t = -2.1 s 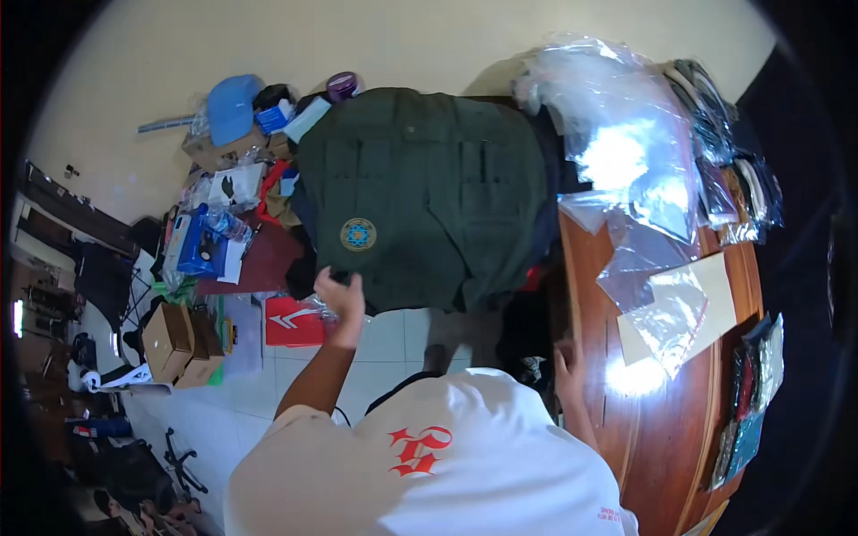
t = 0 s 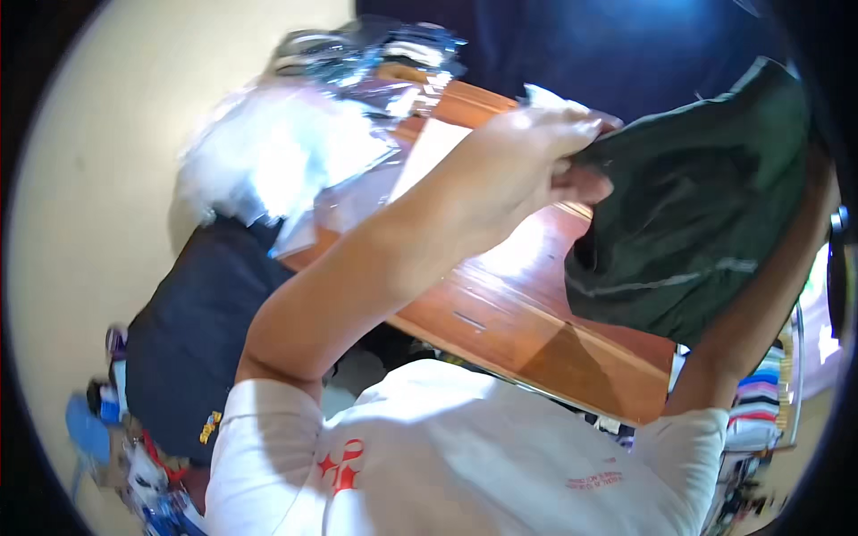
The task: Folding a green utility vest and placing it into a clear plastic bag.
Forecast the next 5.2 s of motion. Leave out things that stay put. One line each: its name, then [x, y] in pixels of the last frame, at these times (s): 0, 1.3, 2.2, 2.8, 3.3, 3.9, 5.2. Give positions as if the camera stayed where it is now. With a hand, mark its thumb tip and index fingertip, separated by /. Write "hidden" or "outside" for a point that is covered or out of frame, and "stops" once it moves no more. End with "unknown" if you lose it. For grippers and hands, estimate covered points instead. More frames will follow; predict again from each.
green utility vest: [690, 208] [511, 256] [509, 260] [507, 258] [506, 264] [505, 261] [511, 255]
left hand: [594, 120]/[612, 135] [395, 297]/[389, 308] [426, 265]/[425, 241] stops

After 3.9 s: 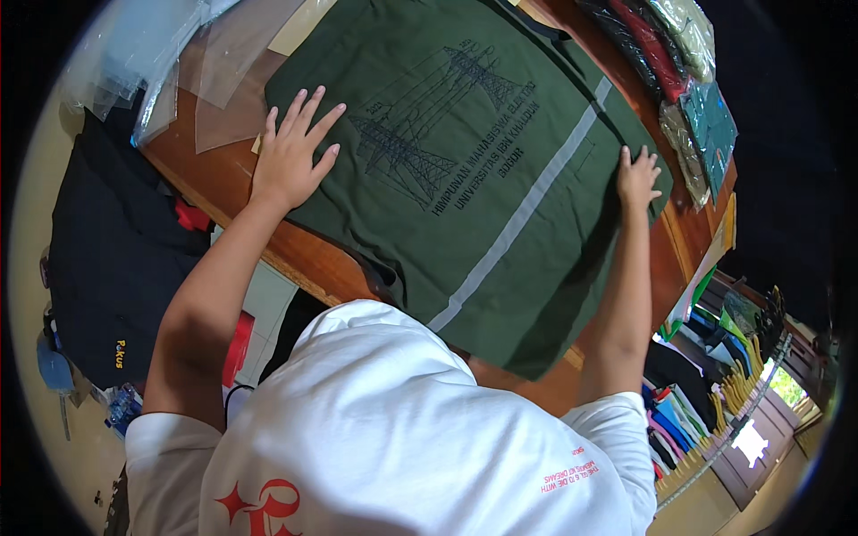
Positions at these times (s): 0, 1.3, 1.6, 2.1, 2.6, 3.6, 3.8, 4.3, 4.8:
right hand: [624, 146]/[646, 147] [563, 298]/[596, 294] [414, 277]/[449, 241] [501, 295]/[547, 288] [557, 314]/[586, 314] [584, 130]/[620, 113] [572, 103]/[602, 93] [638, 235]/[660, 244] [538, 339]/[535, 345]

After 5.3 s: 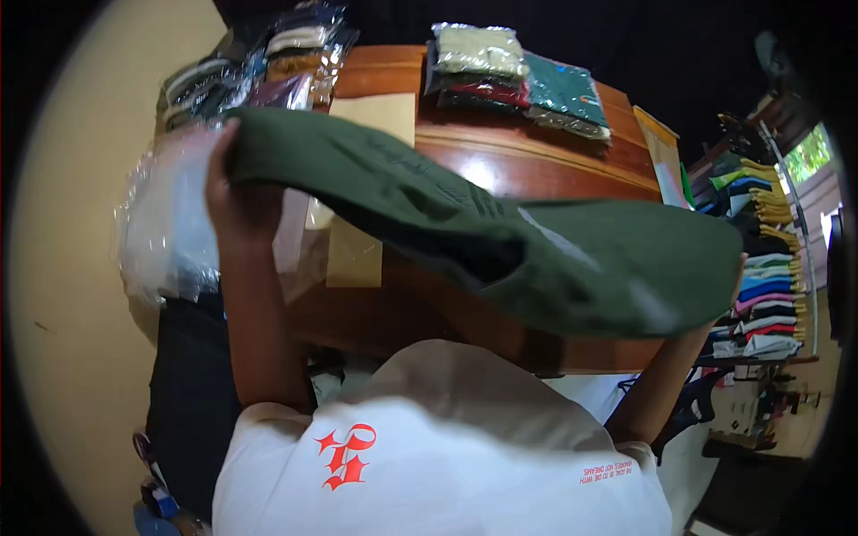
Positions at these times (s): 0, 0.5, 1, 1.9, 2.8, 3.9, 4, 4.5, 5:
green utility vest: [489, 241] [509, 239] [481, 247] [476, 236] [483, 236] [493, 239] [496, 239] [523, 222] [489, 233]
left hand: [221, 133]/[244, 117] [314, 110]/[327, 111] [402, 183]/[387, 165] [448, 229]/[448, 203] [420, 159]/[416, 142] [314, 188]/[326, 177] [296, 176]/[311, 161] [290, 98]/[295, 96] [383, 176]/[357, 158]
right hand: [732, 251]/[718, 230] [700, 215]/[690, 199] [600, 197]/[603, 192] [498, 234]/[509, 206] [550, 173]/[560, 158] [681, 277]/[665, 264] [699, 275]/[684, 258] [718, 216]/[709, 206] [604, 212]/[610, 207]

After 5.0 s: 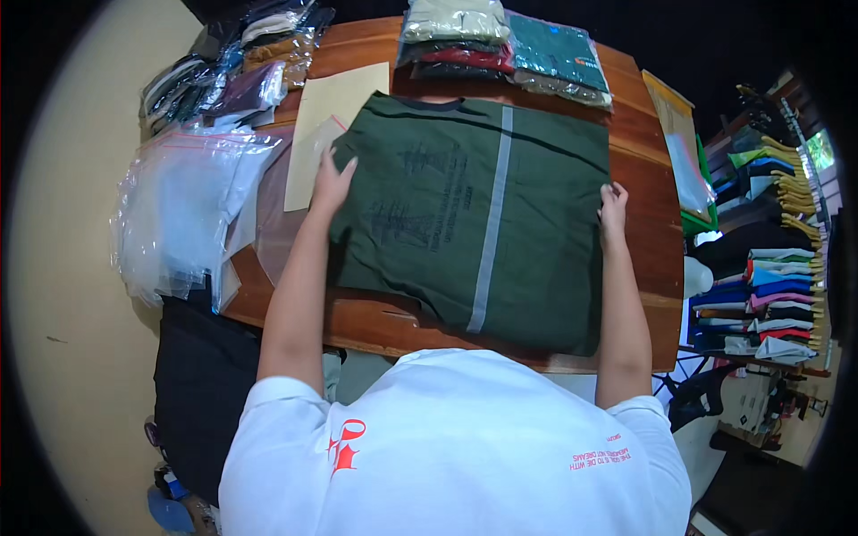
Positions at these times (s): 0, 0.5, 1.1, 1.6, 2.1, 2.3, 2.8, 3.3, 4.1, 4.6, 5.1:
left hand: [351, 160]/[325, 143] [318, 295]/[329, 268] [321, 240]/[321, 241] [338, 228]/[332, 227] [330, 249]/[326, 249] [331, 255]/[326, 254] [304, 263]/[305, 260] [310, 257]/[308, 253] [479, 301]/[491, 271] [475, 294]/[487, 265] [399, 269]/[407, 243]
right hand: [604, 189]/[612, 183] [571, 365]/[573, 334] [617, 292]/[619, 286] [611, 278]/[616, 271] [617, 279]/[620, 278] [607, 279]/[610, 279] [611, 311]/[609, 300] [588, 332]/[581, 320] [590, 298]/[600, 298] [484, 302]/[501, 265] unknown

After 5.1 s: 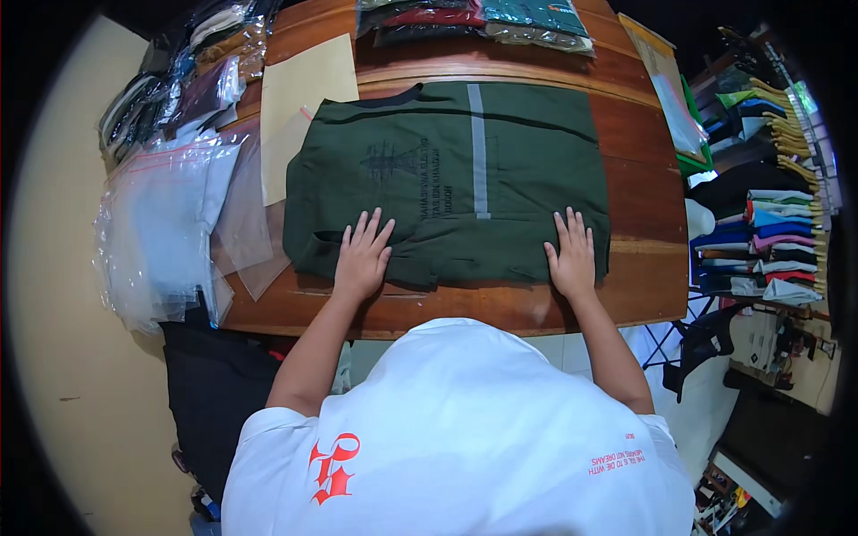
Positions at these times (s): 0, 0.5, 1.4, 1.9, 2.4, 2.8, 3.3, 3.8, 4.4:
green utility vest: [449, 188] [445, 183] [439, 184] [435, 191] [442, 205] [441, 206] [444, 208] stops
left hand: [394, 247]/[397, 219] [439, 273]/[449, 245] [441, 280]/[452, 251] [444, 280]/[454, 254] [443, 278]/[454, 249] [443, 274]/[453, 246] [442, 273]/[452, 246] [441, 205]/[440, 168] unknown

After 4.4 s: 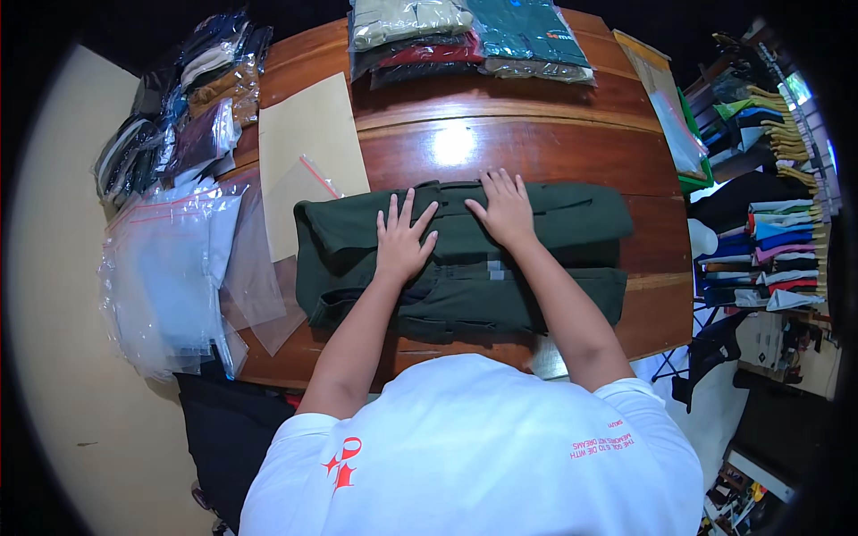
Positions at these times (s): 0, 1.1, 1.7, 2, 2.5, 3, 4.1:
green utility vest: [459, 257] [464, 262] [456, 259] [456, 258] [462, 260] [463, 257] [468, 236]
right hand: [469, 201]/[484, 171] [558, 196]/[584, 179] [582, 201]/[602, 185] [589, 225]/[602, 199] [598, 332]/[604, 296] [603, 297]/[603, 290] [595, 283]/[610, 275]

